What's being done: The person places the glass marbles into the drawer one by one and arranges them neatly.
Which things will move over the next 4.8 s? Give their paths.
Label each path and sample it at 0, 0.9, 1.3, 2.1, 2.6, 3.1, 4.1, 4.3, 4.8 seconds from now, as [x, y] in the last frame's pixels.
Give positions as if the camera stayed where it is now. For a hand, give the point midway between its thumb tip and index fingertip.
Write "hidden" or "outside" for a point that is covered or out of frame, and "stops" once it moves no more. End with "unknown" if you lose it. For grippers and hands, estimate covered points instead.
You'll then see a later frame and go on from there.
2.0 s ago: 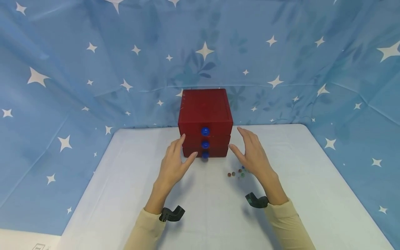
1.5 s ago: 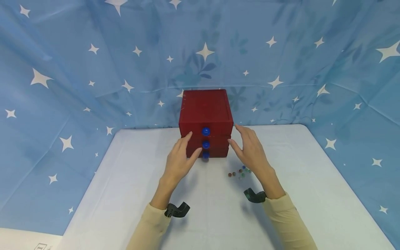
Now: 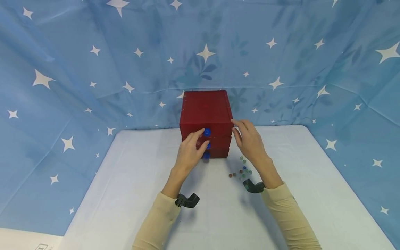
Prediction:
left hand: [209, 136] [211, 133] [211, 133] [212, 134] [211, 135] [212, 138] [212, 144] stops

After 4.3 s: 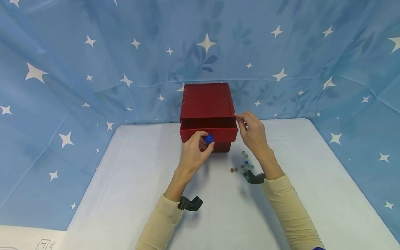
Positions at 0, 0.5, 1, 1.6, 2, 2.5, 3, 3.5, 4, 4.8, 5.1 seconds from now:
left hand: [213, 140] [213, 142] [214, 144] [214, 146] [214, 146] [213, 145] [210, 144] [202, 140] [189, 130] [182, 125] [182, 125]

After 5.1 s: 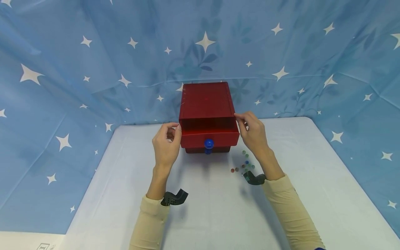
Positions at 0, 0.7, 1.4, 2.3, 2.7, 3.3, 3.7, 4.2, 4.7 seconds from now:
right hand: [239, 117] [239, 117] [239, 117] [240, 120] [250, 119] [259, 123] [256, 126] [254, 129] [251, 136]

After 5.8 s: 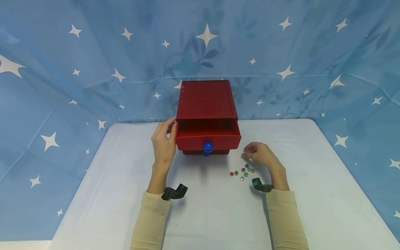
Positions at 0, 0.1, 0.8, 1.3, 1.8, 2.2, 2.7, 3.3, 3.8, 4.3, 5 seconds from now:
green glass marble: [244, 155] [244, 155] [244, 155] [244, 155] [244, 155] [244, 155] [245, 152] [246, 147] [248, 144] [250, 137] [254, 130]
right hand: [247, 154] [247, 154] [248, 157] [248, 156] [248, 156] [248, 156] [249, 153] [251, 148] [253, 144] [255, 138] [258, 132]

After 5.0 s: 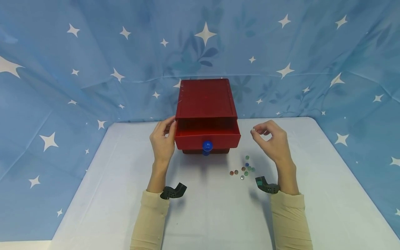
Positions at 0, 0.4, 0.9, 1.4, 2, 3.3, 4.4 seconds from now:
green glass marble: [253, 129] [251, 127] [248, 126] [242, 126] [237, 128] hidden hidden
right hand: [258, 131] [255, 129] [252, 128] [246, 127] [241, 129] [243, 129] [251, 127]

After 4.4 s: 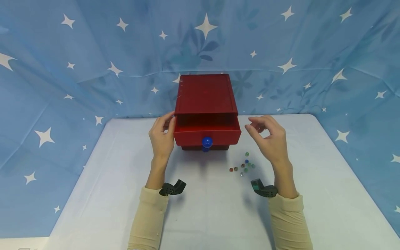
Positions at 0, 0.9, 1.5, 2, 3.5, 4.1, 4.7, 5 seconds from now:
right hand: [252, 124] [253, 124] [253, 125] [252, 128] [251, 137] [250, 140] [251, 143] [250, 146]

